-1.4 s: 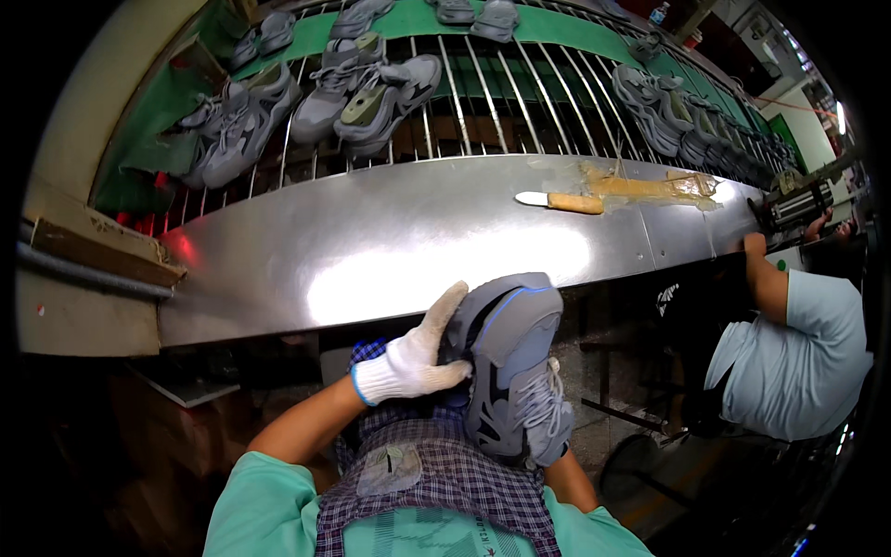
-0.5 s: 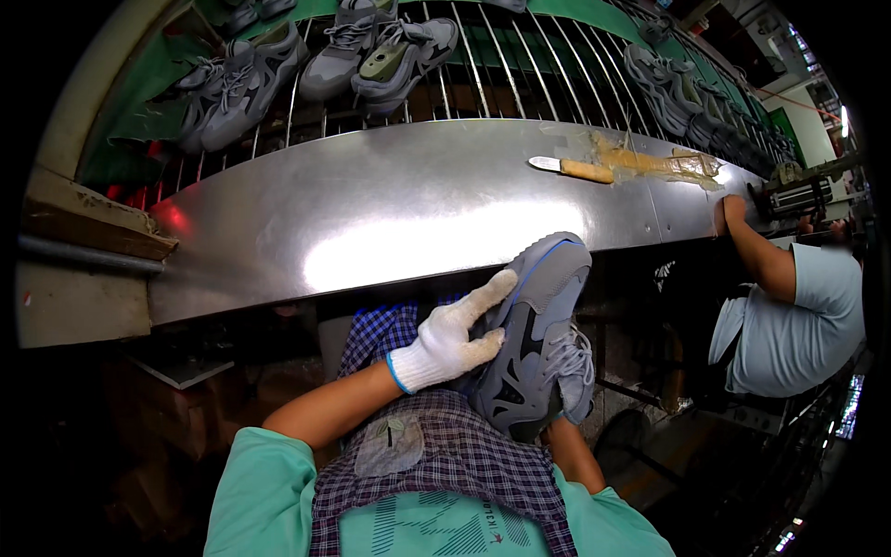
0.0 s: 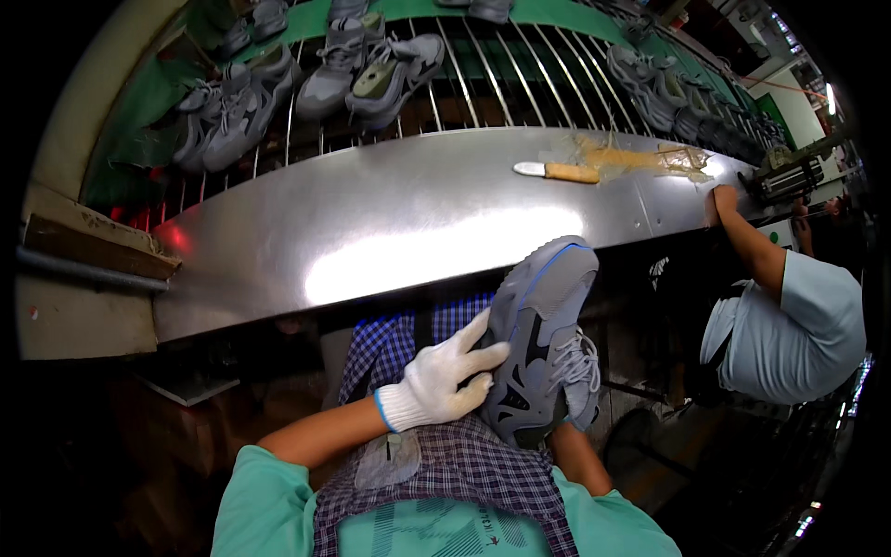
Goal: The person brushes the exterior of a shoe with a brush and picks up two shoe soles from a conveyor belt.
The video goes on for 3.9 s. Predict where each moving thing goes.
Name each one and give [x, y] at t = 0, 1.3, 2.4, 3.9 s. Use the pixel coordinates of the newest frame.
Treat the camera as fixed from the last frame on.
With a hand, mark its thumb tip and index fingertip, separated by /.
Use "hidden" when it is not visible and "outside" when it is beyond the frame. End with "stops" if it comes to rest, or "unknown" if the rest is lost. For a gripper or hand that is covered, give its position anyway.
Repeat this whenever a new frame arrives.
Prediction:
gray sneaker with sole: [540, 341] [427, 358] [424, 365] [406, 365]
left hand: [481, 375]/[499, 341] [413, 303]/[396, 191] [439, 239]/[425, 243] [346, 215]/[348, 197]
right hand: [549, 335]/[511, 326] [509, 387]/[499, 312] [476, 349]/[473, 267] [403, 283]/[383, 228]

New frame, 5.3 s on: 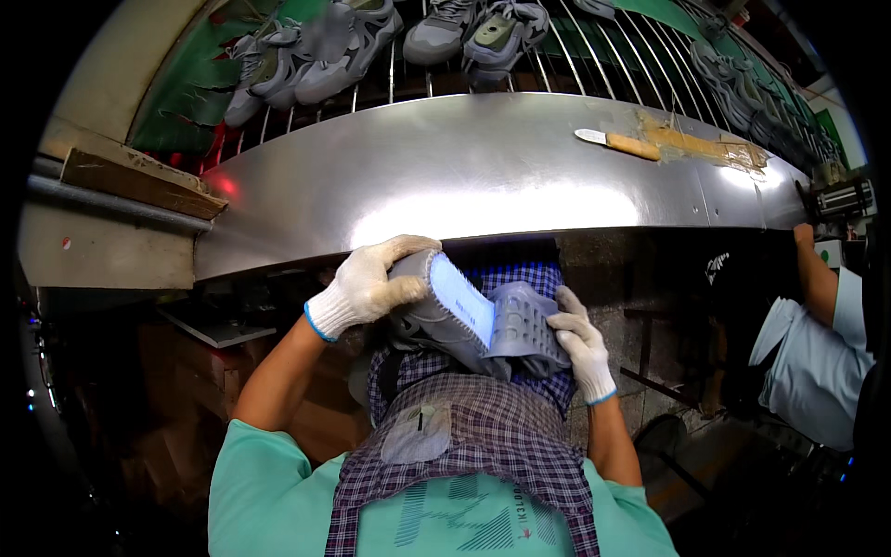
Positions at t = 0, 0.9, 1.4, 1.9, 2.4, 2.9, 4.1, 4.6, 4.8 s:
gray sneaker with sole: [466, 317] [509, 298] [515, 296] [513, 286] [511, 291] [498, 233] [455, 142] [443, 156] [415, 174]
wooden-handled knife: [620, 143] [620, 143] [620, 143] [620, 143] [620, 143] [620, 143] hidden [436, 192] [488, 137]
left hand: [433, 288]/[428, 246] [507, 383]/[500, 308] [524, 375]/[498, 309] [519, 353]/[493, 285] [507, 367]/[479, 259] [419, 125]/[442, 123] [415, 210]/[393, 129] [408, 236]/[388, 137] [378, 231]/[328, 145]
right hand: [558, 335]/[549, 326] [519, 394]/[537, 302] [534, 379]/[543, 274] [533, 370]/[541, 273] [532, 374]/[534, 257] [524, 240]/[512, 230] [407, 222]/[439, 204] [441, 215]/[475, 212] [484, 176]/[510, 150]

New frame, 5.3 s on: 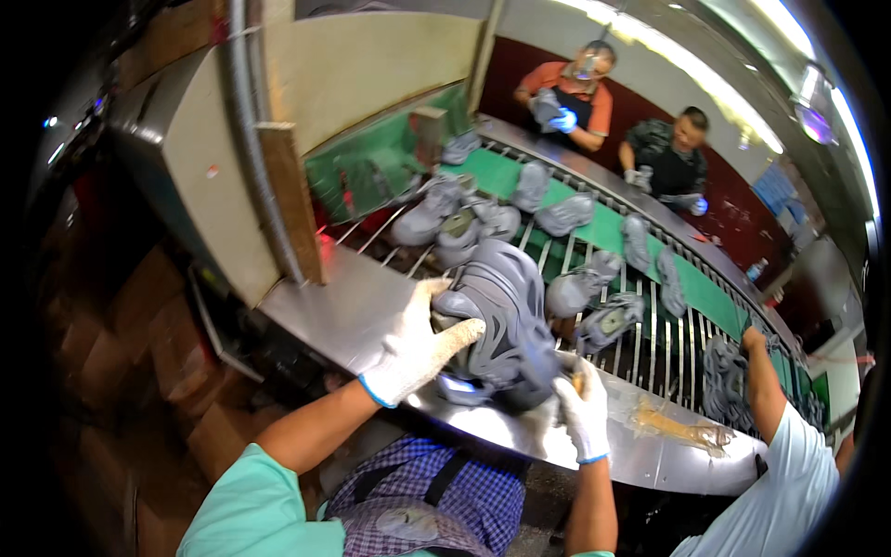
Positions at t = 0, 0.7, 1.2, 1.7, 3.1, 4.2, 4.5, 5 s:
gray sneaker with sole: [498, 323] [597, 434] [531, 395] [517, 390] [494, 380] [493, 380] [495, 383] [484, 380]
wooden-handled knife: [574, 383] [682, 457] [630, 433] [577, 407] [546, 381] [546, 381] [581, 410] [563, 380]
left hand: [481, 327]/[448, 283] [622, 500]/[648, 481] [497, 397]/[521, 343] [512, 401]/[525, 346] [497, 387]/[521, 340] [527, 388]/[551, 327] [528, 392]/[552, 335] [514, 407]/[549, 363]
right hand: [555, 380]/[572, 351] [662, 458]/[673, 437] [611, 391]/[609, 388] [569, 427]/[584, 407] [539, 407]/[537, 373] [527, 389]/[534, 368] [559, 415]/[581, 392] [533, 390]/[548, 370]

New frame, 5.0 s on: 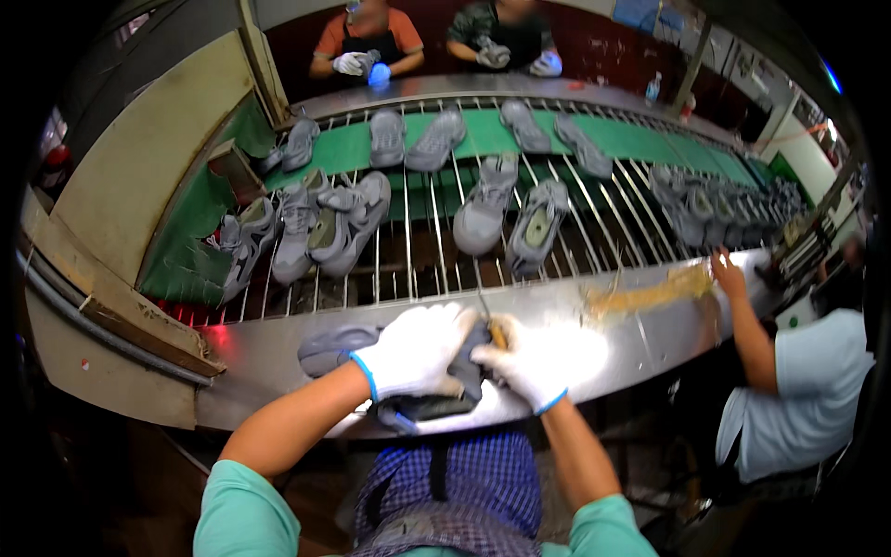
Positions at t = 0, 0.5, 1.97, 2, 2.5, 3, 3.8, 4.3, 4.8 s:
gray sneaker with sole: [411, 373] [400, 377] [406, 380] [407, 379] [400, 386] [380, 431] [391, 463] stops
wooden-handled knife: [494, 329] hidden [430, 391] [431, 384] [554, 344] [556, 352] stops
left hand: [459, 383]/[471, 316] [449, 367]/[450, 301] [388, 364]/[392, 331] [393, 364]/[396, 332] [332, 373]/[320, 335] [329, 373]/[321, 342] [372, 348]/[388, 355] [381, 347]/[389, 352] [356, 348]/[375, 352]
right hand: [474, 351]/[483, 318] [492, 328]/[490, 320] [433, 397]/[454, 395] [437, 390]/[457, 391] [555, 353]/[574, 353] [436, 417]/[445, 409] [412, 419]/[437, 443] [405, 407]/[451, 432] [439, 506]/[440, 453]

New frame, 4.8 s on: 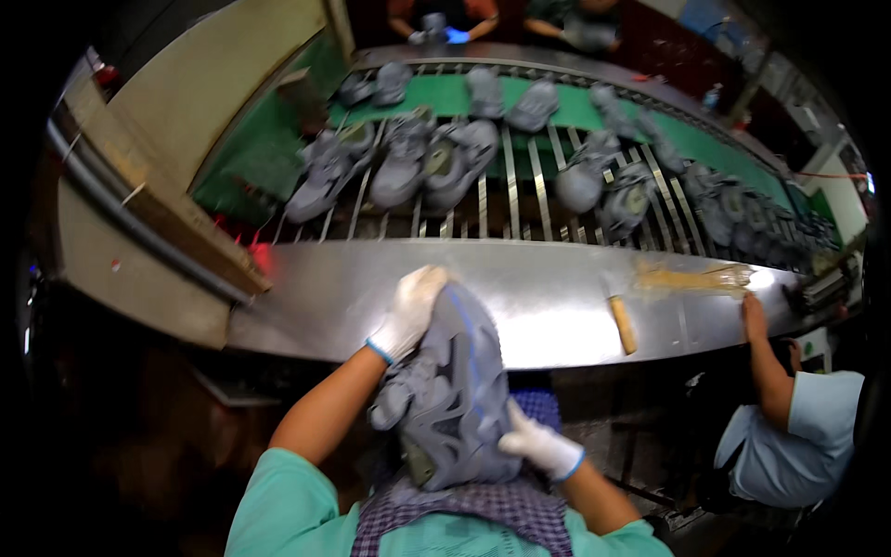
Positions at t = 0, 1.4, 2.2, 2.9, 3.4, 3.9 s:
gray rubber sole: [484, 93] [484, 93] [472, 131] [305, 297] [293, 293] [293, 293]
gray rubber sole: [533, 106] [510, 91] [477, 129] [483, 296] [377, 282] [362, 274]
left hand: [437, 275]/[453, 283] [475, 239]/[473, 229] [463, 227]/[464, 214] [277, 272]/[257, 239] [382, 308]/[360, 282] [380, 316]/[363, 295]
right hand: [494, 438]/[494, 391] [521, 143]/[518, 105] [534, 194]/[534, 155] [501, 315]/[526, 284] [466, 197]/[491, 175] [485, 109]/[478, 131]

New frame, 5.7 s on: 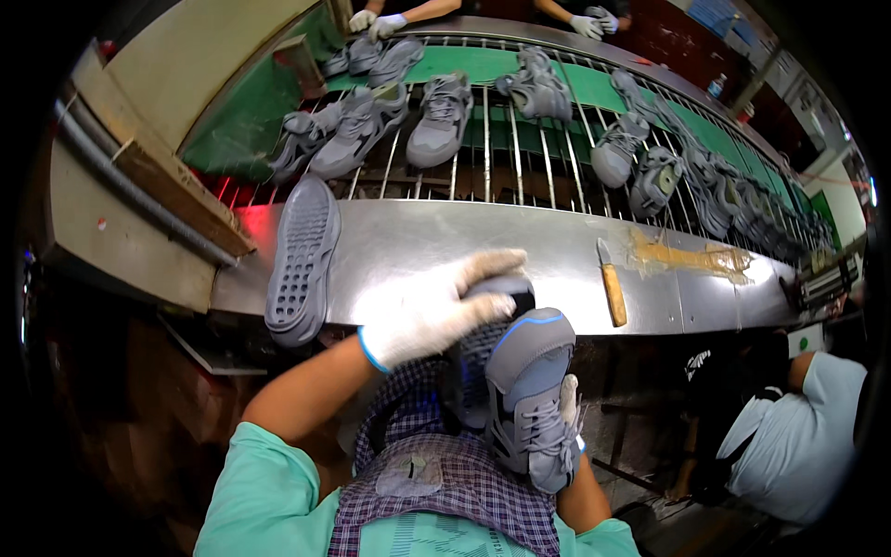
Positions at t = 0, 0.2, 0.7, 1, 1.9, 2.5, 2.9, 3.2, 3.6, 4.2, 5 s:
gray rubber sole: [484, 348] [474, 358] [513, 318] [515, 315] [500, 363] [513, 391] [514, 394] [518, 386] [469, 370] [511, 369] [518, 412]
gray laced sneaker upper: [532, 397] [520, 405] [499, 405] [499, 405] [537, 398] [545, 401] [547, 402] [552, 399] [526, 384] [443, 392] [443, 388]
left hand: [510, 319]/[518, 274] [493, 326]/[509, 294] [478, 321]/[500, 303] [476, 318]/[497, 300] [492, 386]/[501, 320] [502, 400]/[526, 349] [512, 400]/[536, 354] [499, 417]/[517, 394] [595, 268]/[592, 287] [453, 328]/[461, 252] [463, 327]/[470, 261]
right hand: [549, 378]/[517, 372] [541, 386]/[512, 380] [533, 386]/[502, 378] [534, 385]/[502, 376] [582, 344]/[546, 320] [590, 384]/[552, 358] [583, 400]/[544, 377] [584, 394]/[542, 372] [585, 323]/[537, 305] [492, 474]/[508, 406] [472, 286]/[478, 266]

